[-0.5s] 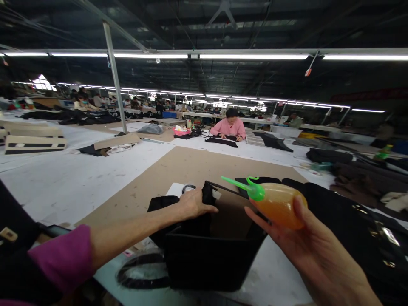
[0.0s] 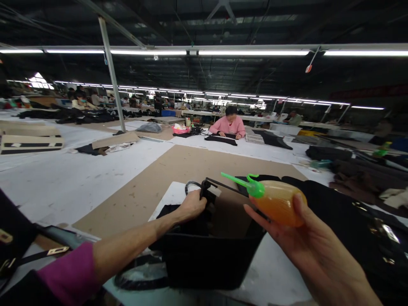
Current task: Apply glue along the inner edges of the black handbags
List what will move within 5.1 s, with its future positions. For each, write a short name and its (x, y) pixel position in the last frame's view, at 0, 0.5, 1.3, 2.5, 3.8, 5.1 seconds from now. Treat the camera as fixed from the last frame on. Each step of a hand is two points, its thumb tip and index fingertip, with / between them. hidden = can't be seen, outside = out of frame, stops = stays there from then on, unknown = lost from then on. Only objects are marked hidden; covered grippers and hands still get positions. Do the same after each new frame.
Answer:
amber glue bottle with green nozzle: (278, 202) (319, 231) hidden (326, 237) (303, 304) (259, 245)
black handbag with plastic-wrapped handles: (207, 241) (215, 237) (206, 237) (211, 240) (213, 240) (189, 250)
left hand: (204, 199)/(206, 201) (213, 179)/(208, 185) (227, 192)/(228, 194) (232, 199)/(233, 200) (237, 207)/(235, 206) (201, 207)/(205, 208)
right hand: (293, 189)/(283, 186) (354, 216)/(308, 204) unknown

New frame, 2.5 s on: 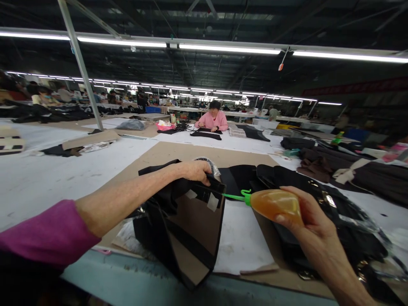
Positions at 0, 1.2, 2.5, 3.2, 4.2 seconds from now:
amber glue bottle with green nozzle: (275, 207) (261, 263) (232, 224) (228, 227) (227, 250)
black handbag with plastic-wrapped handles: (184, 223) (185, 223) (163, 235) (162, 242) (159, 245)
left hand: (207, 186)/(207, 186) (211, 193)/(209, 192) (178, 196)/(182, 197) (175, 205)/(181, 205) (174, 211)/(180, 208)
right hand: (276, 211)/(281, 190) (262, 271)/(265, 245) (232, 225)/(236, 214) (229, 226)/(232, 216) (227, 247)/(228, 236)

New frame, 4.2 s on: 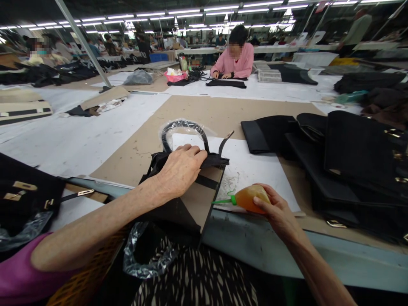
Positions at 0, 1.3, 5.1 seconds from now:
amber glue bottle with green nozzle: (252, 199) (255, 241) hidden
black handbag with plastic-wrapped handles: (184, 194) (184, 194) (216, 170)
left hand: (196, 163)/(202, 161) (198, 160)/(202, 159) (216, 156)/(229, 151)
right hand: (254, 197)/(254, 187) (259, 241)/(257, 223) unknown

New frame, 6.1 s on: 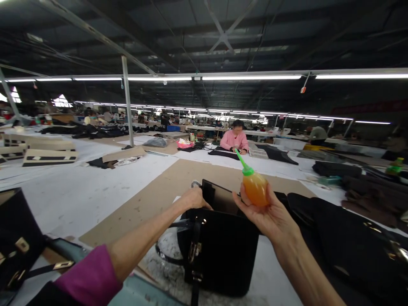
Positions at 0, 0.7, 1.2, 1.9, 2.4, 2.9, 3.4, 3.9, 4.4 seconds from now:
amber glue bottle with green nozzle: (256, 189) (257, 195) (257, 194) (258, 196) (257, 196) (256, 199) (272, 209) (300, 244) (317, 249)
black handbag with plastic-wrapped handles: (218, 242) (218, 244) (216, 240) (217, 245) (216, 239) (218, 240) (215, 246) (201, 246) (196, 246)
left hand: (213, 213)/(203, 204) (189, 203)/(189, 198) (195, 195)/(194, 201) (193, 204)/(191, 201) (199, 205)/(192, 198) (195, 205)/(194, 207) (194, 197)/(194, 197) (209, 182)/(206, 183) unknown
right hand: (265, 183)/(259, 179) (264, 191)/(261, 186) (264, 191)/(260, 186) (264, 193)/(260, 187) (262, 193)/(260, 187) (262, 194)/(262, 189) (282, 202)/(273, 198) (310, 235)/(295, 225) (326, 248)/(318, 227)

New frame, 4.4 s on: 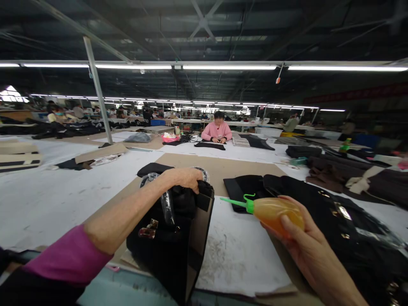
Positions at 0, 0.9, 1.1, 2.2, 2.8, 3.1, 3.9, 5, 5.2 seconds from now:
amber glue bottle with green nozzle: (277, 216) (254, 211) (257, 209) (252, 224) (244, 250) (240, 263) (234, 281) (231, 244) (232, 248)
black handbag with plastic-wrapped handles: (178, 232) (173, 233) (174, 233) (174, 230) (175, 227) (175, 229) (169, 228) (161, 240) (160, 247)
right hand: (283, 213)/(280, 198) (253, 215)/(261, 197) (255, 214)/(263, 196) (252, 229)/(259, 210) (243, 256)/(248, 234) (239, 270)/(244, 247) (235, 285)/(238, 261) (229, 245)/(235, 232) (231, 246)/(235, 236)

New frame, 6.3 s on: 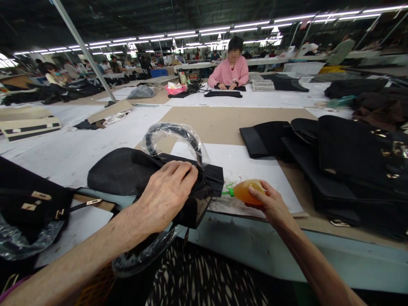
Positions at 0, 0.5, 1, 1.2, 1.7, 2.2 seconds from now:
amber glue bottle with green nozzle: (249, 192) (247, 204) (247, 217) (250, 216) (247, 219) (255, 215)
left hand: (183, 187)/(197, 172) (186, 183)/(196, 173) (186, 186)/(197, 172) (184, 186)/(195, 173) (183, 185)/(195, 173) (180, 179)/(193, 169)
right hand: (250, 187)/(250, 184) (248, 200)/(246, 193) (250, 212)/(245, 203) (254, 210)/(249, 202) (250, 214)/(245, 206) (255, 218)/(261, 202)

